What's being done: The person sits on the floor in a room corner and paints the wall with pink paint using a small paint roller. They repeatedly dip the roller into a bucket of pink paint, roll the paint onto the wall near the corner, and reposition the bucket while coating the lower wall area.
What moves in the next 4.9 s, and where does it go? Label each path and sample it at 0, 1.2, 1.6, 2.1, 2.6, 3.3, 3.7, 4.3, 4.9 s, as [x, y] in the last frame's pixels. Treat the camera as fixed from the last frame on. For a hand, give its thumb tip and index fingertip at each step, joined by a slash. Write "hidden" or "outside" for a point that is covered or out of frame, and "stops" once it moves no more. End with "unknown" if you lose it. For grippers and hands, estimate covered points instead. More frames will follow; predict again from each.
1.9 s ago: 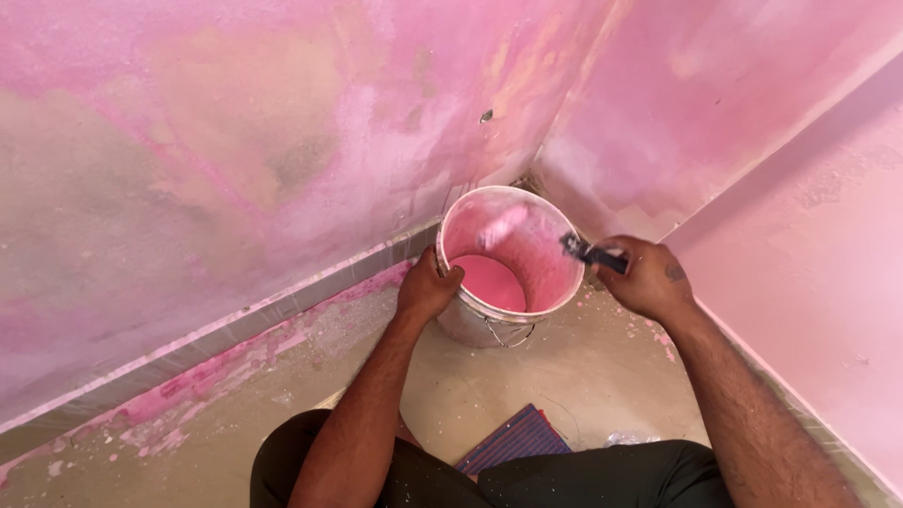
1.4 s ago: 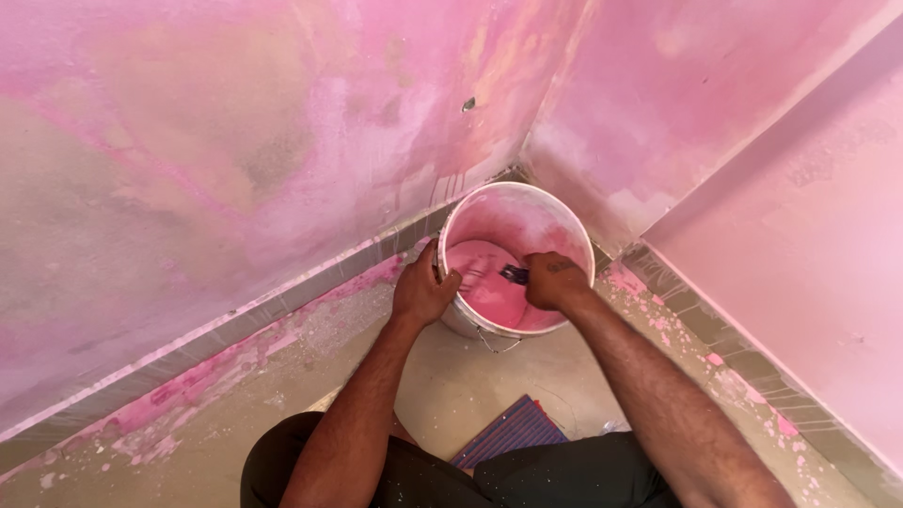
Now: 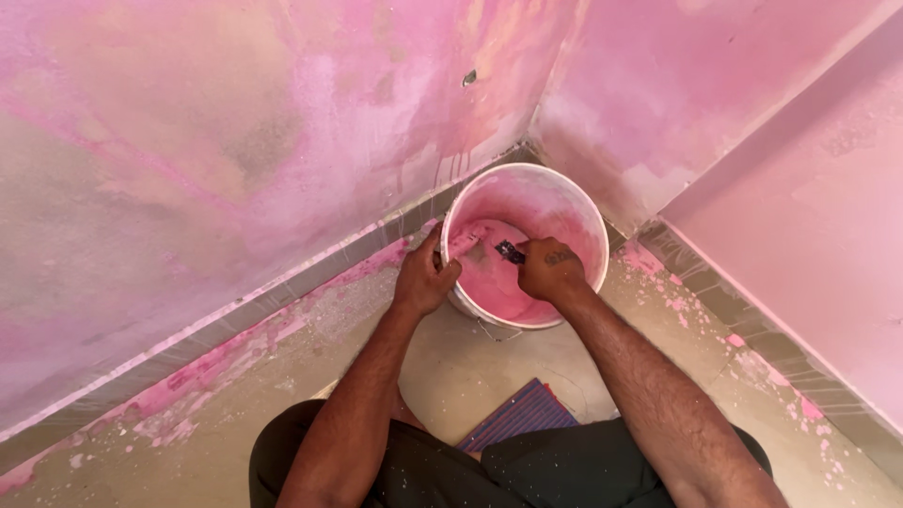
white paint bucket: [522, 251] [538, 272] [535, 271] [536, 275] [544, 288] [545, 289] [547, 288] [550, 288] [553, 293]
small paint roller with black handle: [497, 247] [522, 256] [515, 268] [532, 266] [517, 271] [514, 261] [522, 261] [545, 306] [547, 277]
left hand: [459, 264]/[449, 215] [469, 273]/[461, 226] [467, 275]/[458, 225] [465, 273]/[457, 224] [470, 282]/[470, 230] [471, 282]/[471, 231] [472, 281]/[471, 234] [474, 286]/[472, 236] [479, 289]/[476, 239]
right hand: [528, 265]/[518, 252] [547, 280]/[534, 266] [537, 297]/[536, 286] [558, 295]/[559, 287] [539, 302]/[542, 294] [556, 277]/[535, 263] [564, 283]/[550, 271] [575, 314]/[575, 314] [569, 295]/[568, 296]

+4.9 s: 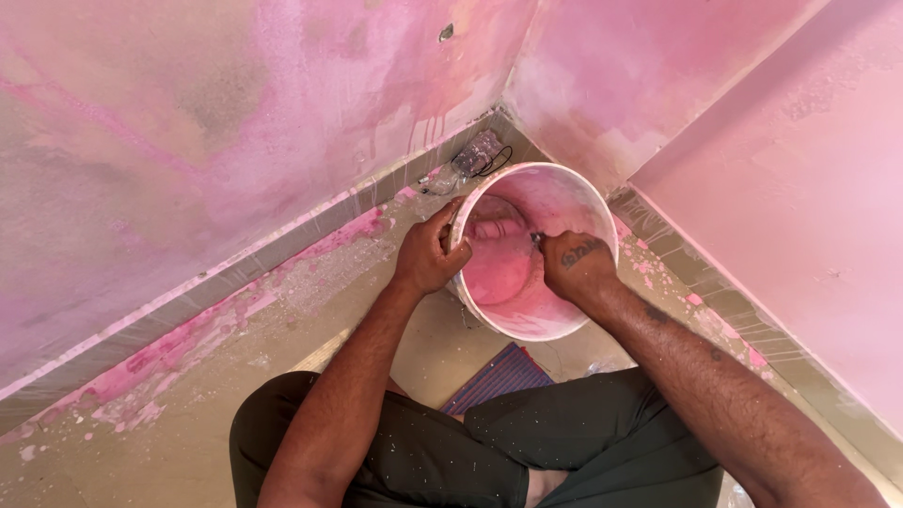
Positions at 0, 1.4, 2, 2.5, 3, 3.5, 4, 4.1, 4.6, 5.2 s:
white paint bucket: [532, 253] [493, 214] [493, 214] [493, 214] [506, 225] [514, 229] [531, 231] [533, 230] [559, 228] [577, 202]
small paint roller with black handle: [528, 236] [548, 223] [561, 239] [488, 198] [505, 217] [537, 241] [514, 219] [504, 206] [510, 186] [537, 172]
left hand: [464, 247]/[459, 198] [461, 197]/[445, 181] [551, 241]/[546, 270] [467, 231]/[445, 227] [466, 230]/[464, 223] [493, 255]/[496, 241] [474, 245]/[471, 232] [466, 241]/[463, 224] [483, 226]/[465, 216] [511, 211]/[497, 204]
right hand: [550, 252]/[548, 253] [578, 219]/[579, 220] [560, 300]/[571, 276] [603, 285]/[616, 255] [587, 288]/[588, 268] [566, 290]/[566, 278] [568, 282]/[568, 272] [568, 277]/[567, 267] [567, 290]/[577, 253] [571, 254]/[586, 237]

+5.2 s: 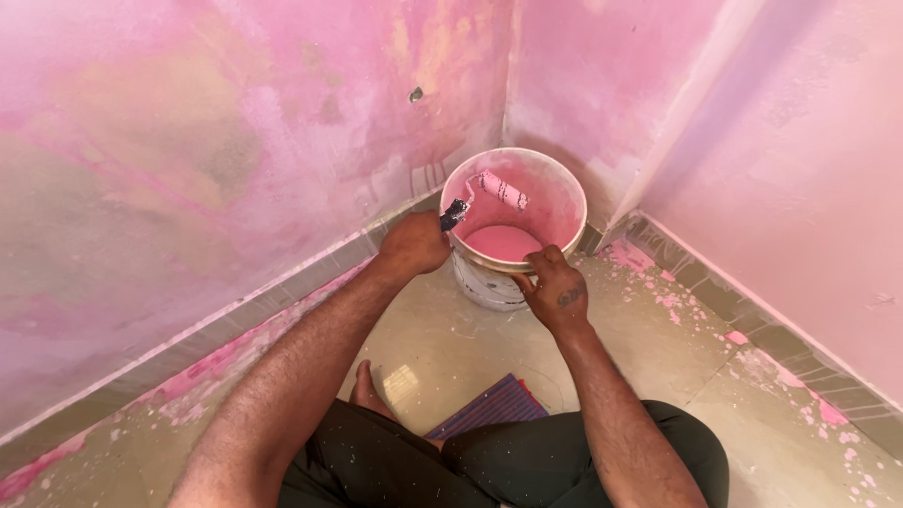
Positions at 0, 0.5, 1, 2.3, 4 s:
white paint bucket: [511, 227] [507, 229] [507, 219] [512, 201] [509, 201]
small paint roller with black handle: [467, 202] [465, 195] [501, 86] outside outside
left hand: [442, 238]/[435, 233] [443, 228]/[432, 228] [477, 135]/[467, 133] outside outside
right hand: [510, 277]/[526, 261] [500, 246]/[519, 254] [504, 238]/[526, 246] [507, 220]/[530, 226] [506, 218]/[527, 225]

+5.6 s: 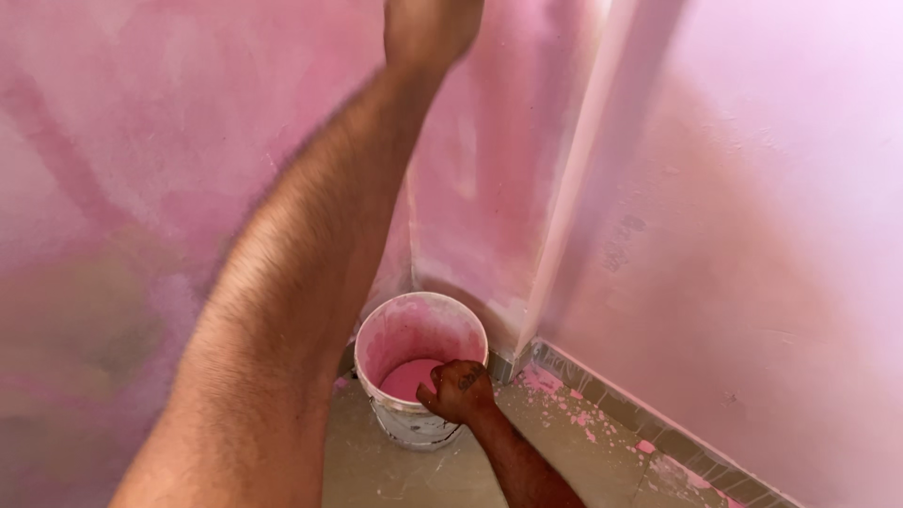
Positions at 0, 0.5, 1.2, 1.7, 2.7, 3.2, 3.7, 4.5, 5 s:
small paint roller with black handle: hidden [455, 210] [483, 61] [472, 127] [459, 212] [426, 119] [422, 168] [417, 231] [437, 113]

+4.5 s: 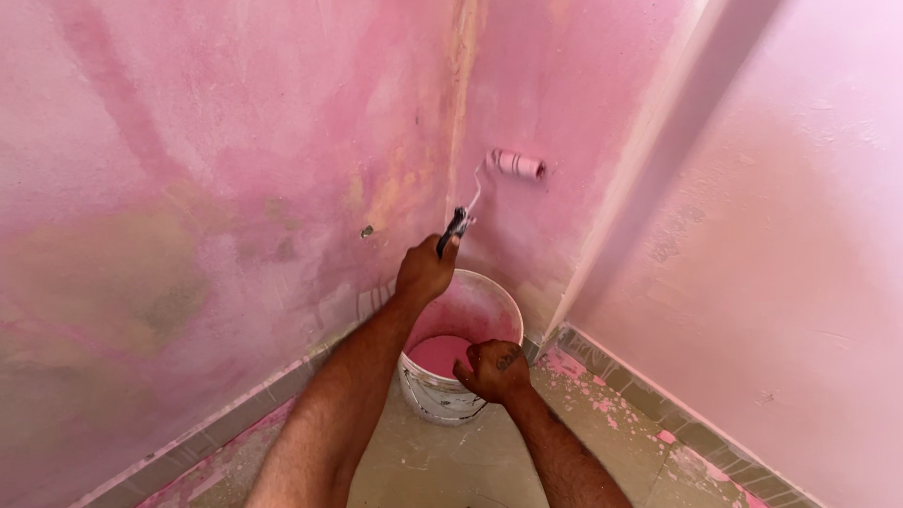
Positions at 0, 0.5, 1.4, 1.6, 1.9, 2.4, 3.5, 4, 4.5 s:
white paint bucket: [457, 346] [458, 344] [462, 347] [464, 349] [461, 345] [464, 345] [447, 350] [421, 353] [421, 353]
small paint roller with black handle: [470, 206] [516, 83] [580, 59] [566, 118] [601, 17] hidden [394, 308] [362, 310] [360, 296]
left hand: [456, 237]/[445, 249] [498, 133]/[484, 143] [553, 123]/[551, 92] [540, 167]/[538, 135] [575, 84]/[572, 54] outside [379, 360]/[375, 335] [355, 373]/[348, 345] [370, 387]/[335, 342]
right hand: [457, 364]/[478, 369] [460, 365]/[482, 368] [461, 365]/[481, 369] [461, 366]/[483, 370] [461, 364]/[481, 367] [463, 362]/[485, 367] [453, 373]/[476, 377] [417, 367]/[434, 371] [353, 346]/[360, 357]

